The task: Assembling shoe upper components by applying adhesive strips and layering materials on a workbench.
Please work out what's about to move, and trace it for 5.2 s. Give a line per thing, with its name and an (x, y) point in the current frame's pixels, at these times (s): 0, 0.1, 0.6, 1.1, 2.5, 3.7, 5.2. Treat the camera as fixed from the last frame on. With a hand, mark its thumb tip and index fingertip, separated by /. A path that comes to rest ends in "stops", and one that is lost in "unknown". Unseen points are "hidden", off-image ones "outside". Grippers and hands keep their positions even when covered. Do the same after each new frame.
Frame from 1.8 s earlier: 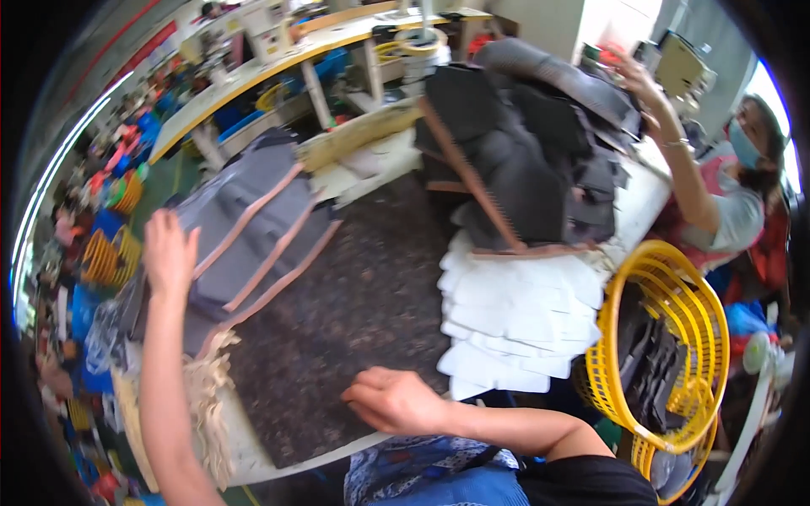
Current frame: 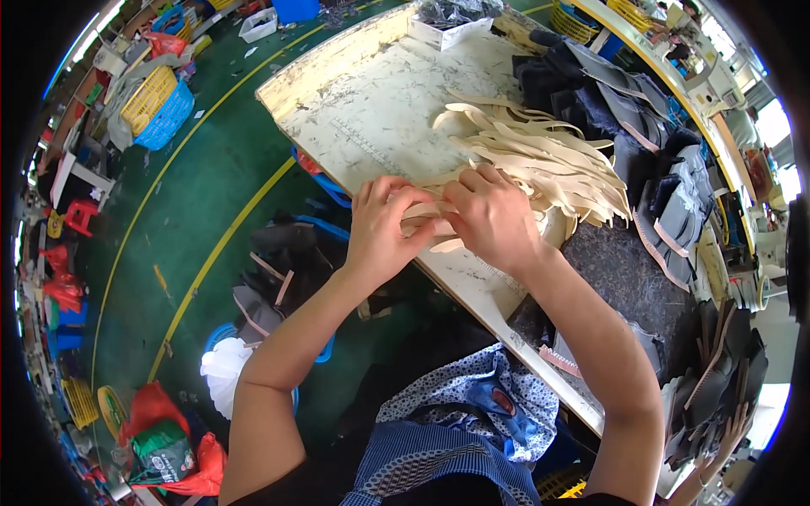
grey shoe upper with pink trim and navy lining: (620, 348) (620, 348) (620, 348) (620, 348) (620, 348) (577, 380) (559, 378)
beige wavy padding strip: (427, 211) (427, 212) (428, 200) (394, 177) (592, 162) (600, 356) (593, 358)
left hand: (429, 224)/(422, 199) (429, 225)/(424, 199) (440, 219)/(433, 195) (392, 183)/(391, 159) (430, 212)/(430, 205) (599, 375)/(611, 346) (586, 364)/(593, 348)
right hand: (446, 220)/(456, 204) (448, 220)/(457, 204) (456, 207)/(459, 198) (420, 178)/(426, 170) (604, 170)/(597, 173) (621, 370)/(619, 368) (614, 378)/(620, 371)

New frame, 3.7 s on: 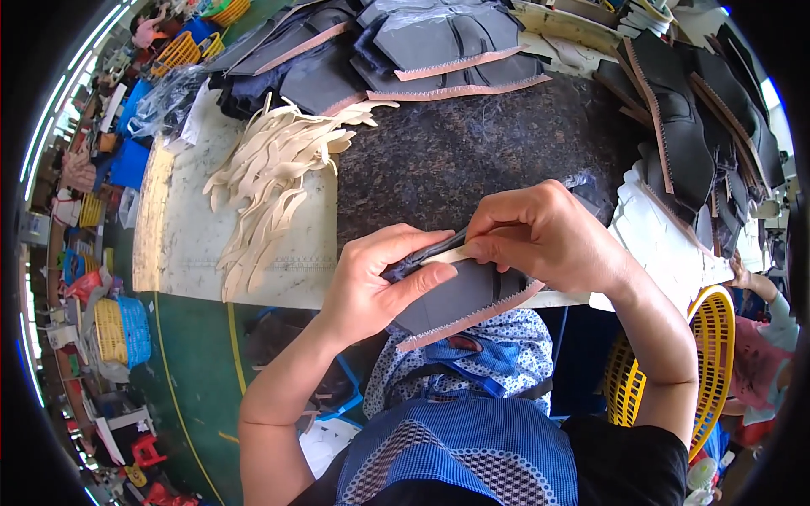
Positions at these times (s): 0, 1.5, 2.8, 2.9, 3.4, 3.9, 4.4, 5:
grey shoe upper with pink trim and navy lining: (468, 288) (464, 293) (438, 236) stops
beige wavy padding strip: (449, 254) (472, 251) (433, 199) stops
white half-moon stiffener: hidden (652, 224) (652, 224) (652, 224) (652, 224) (663, 237) (728, 245) (439, 277)
left hand: (456, 279)/(449, 236) (461, 267)/(455, 246) (546, 357)/(600, 308) (560, 367)/(605, 305) (562, 349)/(604, 297) (562, 354)/(609, 293) (609, 354)/(622, 247) (382, 269)/(382, 290)
right hand: (481, 251)/(481, 249) (513, 252)/(517, 238) (651, 284)/(667, 265) (652, 265)/(666, 251) (641, 249)/(663, 233) (596, 199)/(616, 206) (769, 243)/(761, 237) (508, 265)/(498, 274)

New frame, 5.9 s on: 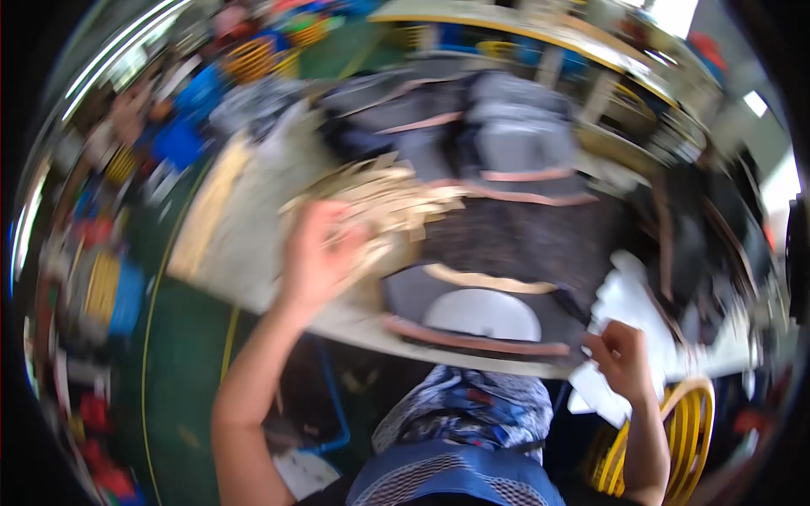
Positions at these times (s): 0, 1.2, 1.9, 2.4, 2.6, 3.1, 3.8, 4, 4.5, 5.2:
stack of dark shoe uppers with pink trim: (724, 234) (716, 233) (713, 226) (714, 242) (718, 243) (781, 253) (187, 109) (219, 186) (194, 227) (194, 227)
loose stack of dark shoe uppers with pink trim: (677, 247) (677, 247) (677, 247) (677, 247) (677, 247) (677, 247) (677, 247) (677, 247) (677, 247) (655, 249)
left hand: (356, 235)/(346, 218) (710, 233)/(718, 205) (721, 252)/(731, 196) (723, 259)/(729, 198) (730, 280)/(746, 203) unknown
right hand: (583, 340)/(592, 351) (716, 218)/(724, 213) (734, 216)/(732, 221) (729, 245)/(724, 253) (728, 250)/(723, 258) (676, 198)/(671, 209) (297, 113)/(311, 126) (285, 97)/(295, 111) (523, 40)/(514, 33) (699, 257)/(690, 269)

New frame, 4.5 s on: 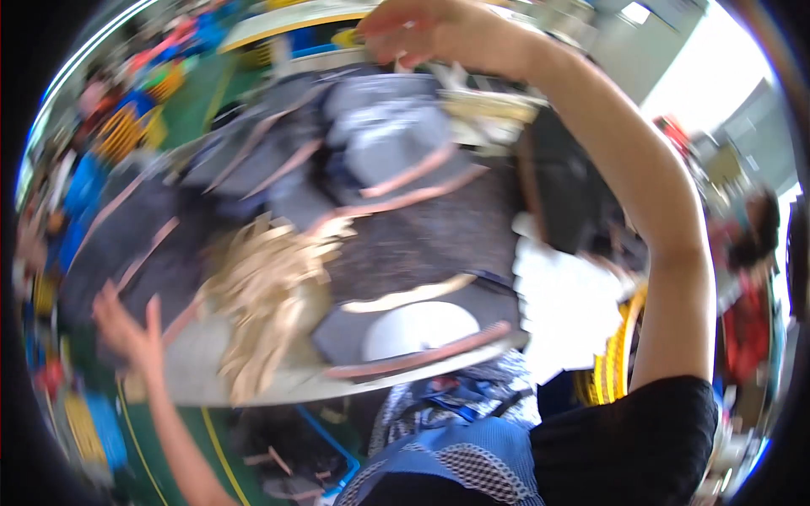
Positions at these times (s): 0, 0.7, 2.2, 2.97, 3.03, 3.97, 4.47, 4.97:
loose stack of dark shoe uppers with pink trim: (576, 183) (582, 196) (30, 289) (120, 256) (116, 255) (167, 199) stops
thick stack of dark shoe uppers with pink trim: hidden (636, 165) (636, 165) (636, 165) (636, 165) (636, 165) (604, 210) (604, 212)
left hand: (144, 297)/(105, 281) (548, 162)/(535, 169) unknown
right hand: (391, 38)/(379, 30) (625, 188)/(618, 199) unknown

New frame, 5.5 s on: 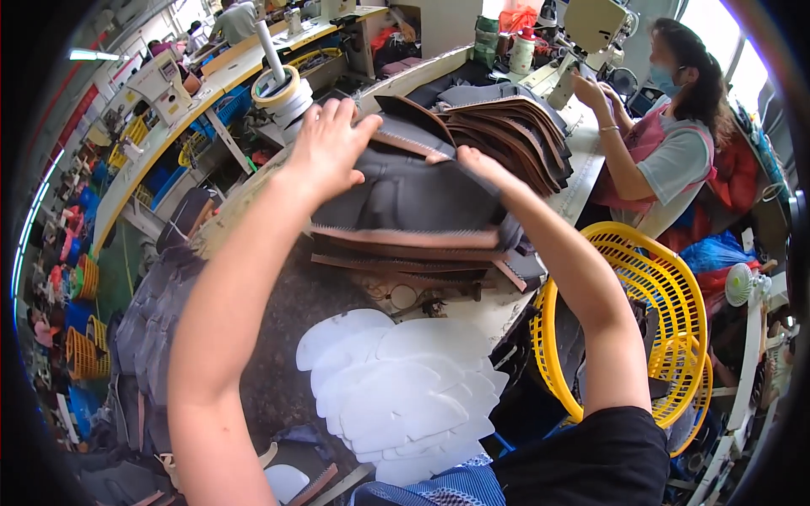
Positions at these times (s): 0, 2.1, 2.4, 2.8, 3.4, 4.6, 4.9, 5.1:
grey shoe upper with pink trim and navy lining: (297, 471) (297, 471) (297, 471) (297, 471) (297, 471) (291, 445) (299, 448) (300, 454)
white half-moon stiffener: (285, 483) (285, 483) (285, 483) (285, 483) (285, 483) (275, 460) stops
thick stack of dark shoe uppers with pink trim: (411, 196) (442, 194) (409, 115) (300, 206) (261, 215) (197, 382) stops
left hand: (360, 168)/(377, 126) (480, 239)/(405, 188) (461, 205)/(349, 126) (290, 248)/(246, 213) (297, 230)/(247, 213) (297, 472)/(267, 452) (284, 454)/(267, 441) (289, 470)/(276, 463)
right hand: (446, 167)/(453, 158) (444, 243)/(442, 251) (408, 208)/(411, 219) (320, 141)/(329, 140) (284, 206)/(293, 151) (304, 463)/(269, 452) (295, 453)/(286, 448) (305, 465)/(289, 455)

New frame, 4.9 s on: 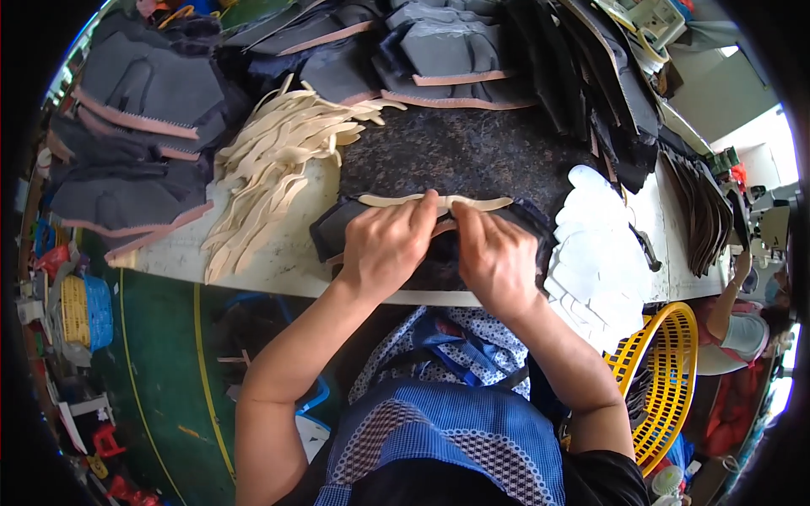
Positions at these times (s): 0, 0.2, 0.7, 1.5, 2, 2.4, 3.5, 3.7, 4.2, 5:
grey shoe upper with pink trim and navy lining: (433, 230) (443, 228) (460, 229) (423, 258) (458, 249) (431, 277) (421, 277) (415, 279) (433, 339) (431, 346)
beige wavy padding strip: (437, 202) (446, 196) (444, 212) (439, 240) (498, 216) hidden hidden hidden hidden hidden
white half-moon stiffener: (438, 219) (441, 218) (432, 242) (417, 281) (456, 268) hidden hidden hidden hidden hidden
left hand: (419, 222)/(433, 191) (431, 241)/(436, 220) (444, 193)/(463, 172) (449, 185)/(431, 163) (456, 228)/(441, 210) (445, 302)/(446, 292) (351, 292)/(368, 261) (347, 300)/(371, 255) (394, 367)/(410, 347) (468, 58)/(466, 36)
right hand: (463, 228)/(463, 214) (452, 248)/(452, 224) (506, 163)/(492, 155) (455, 311)/(450, 289) (481, 329)/(496, 267) (549, 292)/(550, 238) (483, 313)/(460, 267) (455, 340)/(432, 288) (494, 365)/(474, 343) (587, 336)/(604, 284)

